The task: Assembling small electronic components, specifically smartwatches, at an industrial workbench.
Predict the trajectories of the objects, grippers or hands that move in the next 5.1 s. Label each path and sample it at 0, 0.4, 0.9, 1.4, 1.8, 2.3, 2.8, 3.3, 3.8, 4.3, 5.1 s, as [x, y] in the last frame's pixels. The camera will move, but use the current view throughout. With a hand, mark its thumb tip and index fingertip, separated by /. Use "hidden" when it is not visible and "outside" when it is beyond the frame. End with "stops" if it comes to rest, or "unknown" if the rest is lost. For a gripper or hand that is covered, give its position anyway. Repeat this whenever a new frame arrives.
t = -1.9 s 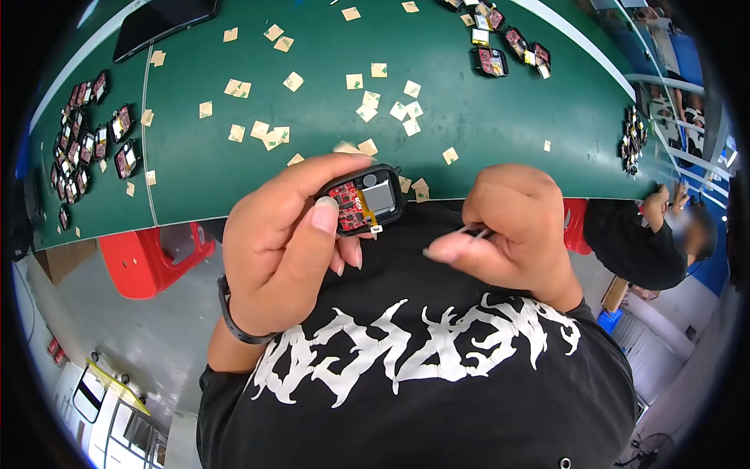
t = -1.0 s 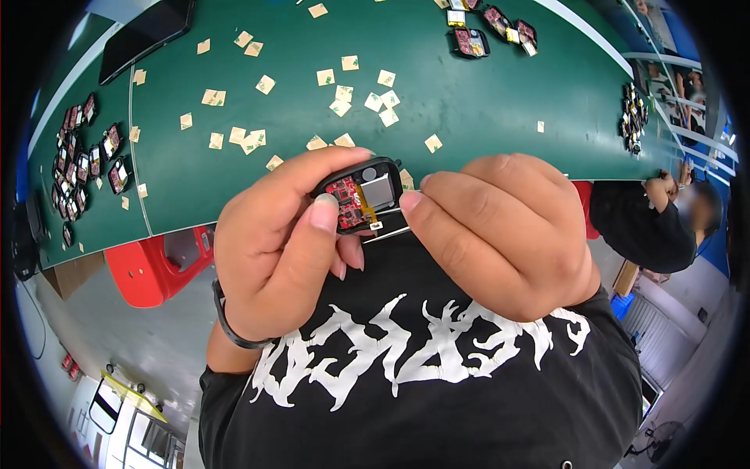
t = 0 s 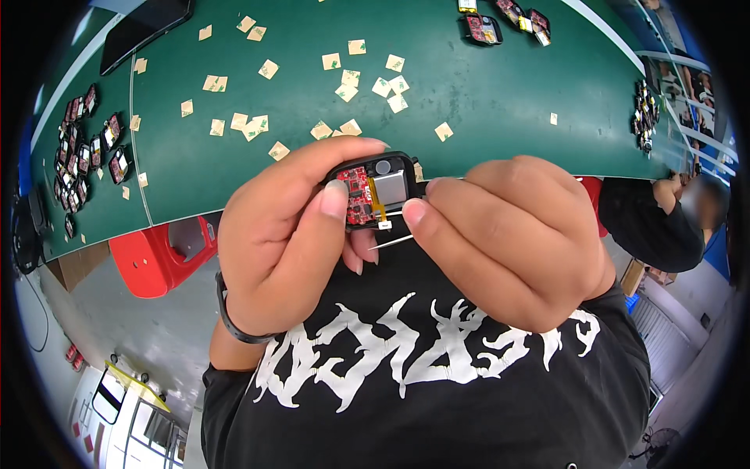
metal tweezers: [396, 229] [384, 206] [417, 168] [402, 205] [392, 198] [390, 201] [495, 127] [474, 136] [451, 145] [427, 156] [409, 135]
black smartwatch case with red circuit board: [373, 190] [371, 172] [338, 156] [364, 156] [370, 166] [374, 172] [264, 162] [151, 137] [100, 132] [92, 136] [92, 136]
black smartwatch case with red circuit board: [483, 29] [483, 29] [483, 29] [483, 29] [483, 29] [483, 29] [483, 29] [491, 41] [466, 98] [401, 133] [371, 128]
tan square adhesive backing: hidden hidden hidden hidden hidden hidden hidden hidden hidden [409, 132] [381, 133]
left hand: [332, 183]/[367, 146] [334, 166]/[366, 135] [334, 171]/[329, 126] [335, 181]/[334, 107] [336, 191]/[344, 123] [338, 196]/[354, 130] [252, 183]/[241, 137] [165, 148]/[139, 144] [106, 141]/[96, 140] [361, 150]/[369, 91] [369, 143]/[372, 99]
right hand: [437, 225]/[431, 200] [430, 216]/[420, 196] [449, 170]/[437, 155] [440, 192]/[433, 177] [439, 212]/[426, 175] [439, 214]/[430, 184] [456, 119]/[472, 85] [472, 48]/[504, 32] [448, 121]/[474, 81] [392, 176]/[421, 101] [430, 151]/[432, 140]

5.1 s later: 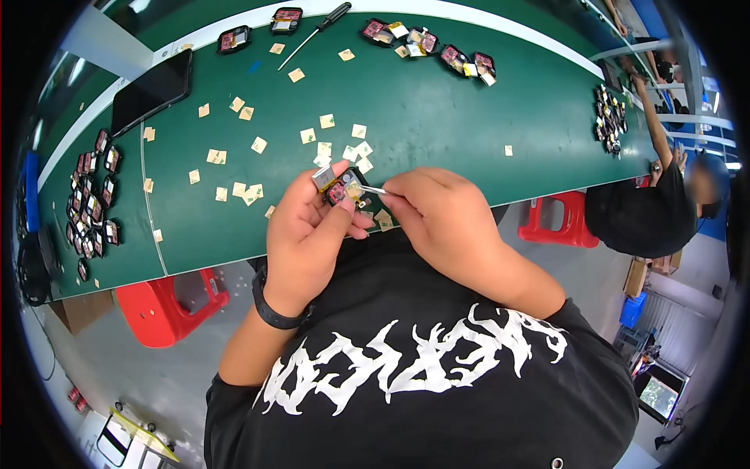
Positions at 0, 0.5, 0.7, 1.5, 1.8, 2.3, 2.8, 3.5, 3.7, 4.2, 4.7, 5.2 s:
metal tweezers: [377, 190] [380, 184] [399, 176] [392, 205] [402, 188] [402, 193] [398, 164] hidden hidden hidden hidden [473, 128]
black smartwatch case with red circuit board: [345, 189] [350, 200] [349, 194] [349, 192] [345, 191] [350, 192] [354, 197] [349, 202] [342, 216] [142, 212] hidden hidden
tan square adhesive backing: [354, 191] [342, 187] [349, 184] [376, 174] [386, 171] [382, 150] [378, 131] [379, 146] [365, 165] [406, 125] [424, 132] [463, 116]
left hand: [345, 201]/[344, 163] [363, 204]/[371, 192] [351, 197]/[358, 180] [354, 195]/[356, 181] [353, 196]/[353, 182] [355, 203]/[357, 184] [354, 211]/[360, 187] [359, 210]/[354, 185] [348, 220]/[345, 199] [144, 213]/[134, 211] [122, 179]/[104, 159] [136, 133]/[114, 110]
right hand: [396, 201]/[397, 192] [358, 190]/[355, 175] [378, 193]/[379, 182] [383, 204]/[381, 183] [380, 201]/[381, 191] [376, 200]/[376, 191] [365, 186]/[381, 180] [361, 188]/[375, 193] [356, 198]/[369, 202] [402, 149]/[404, 160] [423, 152]/[423, 160] [462, 135]/[464, 146]

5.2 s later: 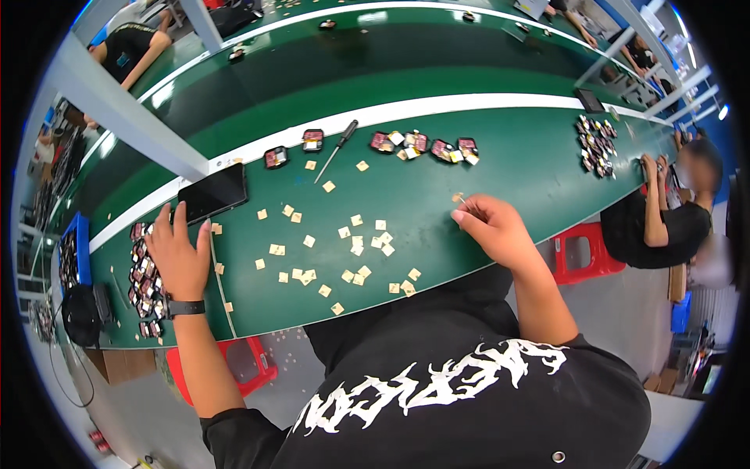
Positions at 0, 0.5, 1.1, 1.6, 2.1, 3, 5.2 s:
metal tweezers: [466, 205] hidden hidden [429, 231] [415, 245] [438, 250] [418, 233]
black smartwatch case with red circuit board: [468, 149] [470, 152] [446, 225] [395, 246] [397, 248] [396, 252] [390, 254]
tan square adhesive backing: hidden hidden hidden [397, 248] [397, 248] hidden [406, 214]
left hand: [201, 225]/[179, 203] [221, 213]/[205, 190] [394, 264]/[383, 235] [393, 253]/[390, 233] [393, 255]/[386, 232] [389, 260]/[389, 237] [390, 262]/[386, 239]
right hand: [458, 213]/[463, 221] [469, 166]/[469, 136] [445, 232]/[445, 208] [430, 239]/[436, 240] [426, 251]/[432, 246] [425, 269]/[421, 250] [397, 248]/[396, 247]

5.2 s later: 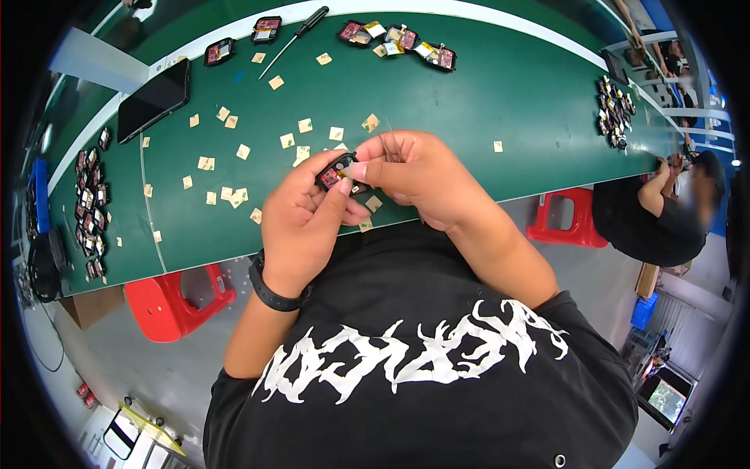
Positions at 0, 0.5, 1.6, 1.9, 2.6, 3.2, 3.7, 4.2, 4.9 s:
metal tweezers: [384, 150] [379, 168] [316, 266] [341, 236] [400, 164] [420, 154] [392, 171] [385, 177] [401, 164]
black smartwatch case with red circuit board: [340, 175] [327, 210] [296, 223] [159, 218] [124, 216] stops
black smartwatch case with red circuit board: [441, 56] [441, 56] [441, 56] [441, 56] [363, 162] [349, 165] [366, 174] [357, 181] [353, 182]
tan square adhesive backing: [371, 123] [366, 139] [298, 265] hidden hidden hidden hidden hidden hidden
left hand: [343, 185]/[343, 153] [311, 224]/[325, 170] [284, 241]/[299, 207] [142, 219]/[152, 203] [317, 173]/[343, 140] [347, 179]/[346, 156] [361, 194]/[372, 178] [355, 191]/[345, 158] [361, 186]/[354, 153]
right hand: [352, 166]/[353, 166] [345, 196]/[347, 189] [322, 255]/[313, 245] [401, 117]/[408, 88] [374, 179]/[393, 147] [409, 159]/[430, 179] [410, 177]/[411, 168] [398, 181]/[391, 167] [383, 181]/[377, 154]

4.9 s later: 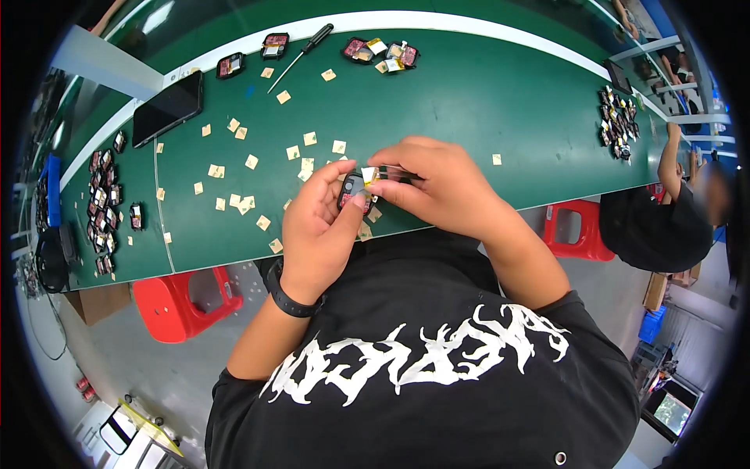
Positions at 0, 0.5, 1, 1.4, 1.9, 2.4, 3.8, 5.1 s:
metal tweezers: [401, 175] [403, 191] [405, 188] [402, 176] [400, 174] [365, 185] hidden [414, 181]
black smartwatch case with red circuit board: [355, 191] [356, 197] [358, 199] [360, 208] [355, 203] [318, 219] [145, 204] [126, 191]
black smartwatch case with red circuit board: [403, 55] [403, 55] [403, 55] [403, 55] [403, 55] [403, 55] [418, 57] [330, 182]
left hand: [362, 196]/[357, 164] [363, 203]/[362, 174] [361, 211]/[362, 175] [364, 217]/[370, 181] [365, 219]/[355, 168] [330, 231]/[330, 194] [142, 207]/[138, 195] [333, 187]/[319, 151]
right hand: [384, 192]/[378, 165] [380, 198]/[383, 189] [377, 198]/[381, 188] [376, 203]/[382, 193] [367, 199]/[368, 196] [335, 219]/[338, 206] [418, 75]/[437, 47] [384, 177]/[421, 197]

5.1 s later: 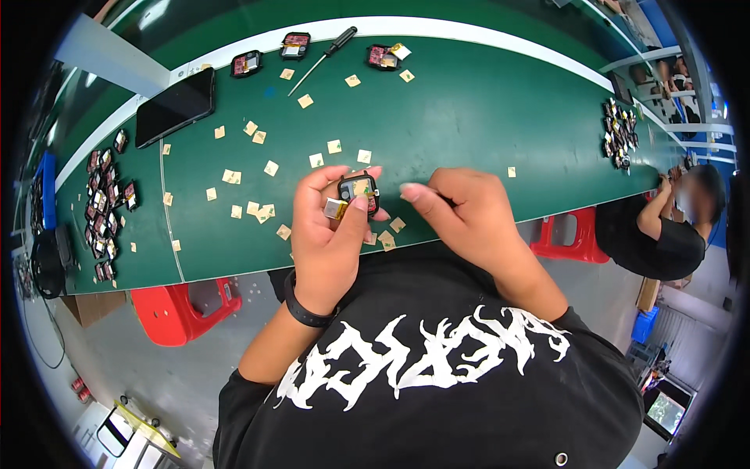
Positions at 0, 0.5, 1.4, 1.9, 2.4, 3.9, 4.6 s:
metal tweezers: [438, 195] [393, 189] [405, 192] [417, 180] [425, 192] [427, 190] [421, 173]
black smartwatch case with red circuit board: [359, 195] [367, 195] [371, 206] [381, 196] [375, 195] [373, 192] [371, 187]
tan square adhesive backing: [362, 188] [370, 190] [372, 178] [398, 164] [402, 176] [397, 179] [397, 153]
left hand: [358, 199]/[343, 161] [371, 202]/[357, 168] [389, 208]/[377, 172] [388, 204]/[377, 169] [379, 200]/[373, 169] [372, 199]/[382, 179] [371, 202]/[380, 185]
right hand: [410, 190]/[443, 209] [411, 201]/[415, 190] [377, 209]/[377, 183] [392, 196]/[405, 190] [397, 204]/[389, 174] [396, 206]/[406, 194] [383, 189]/[389, 179]

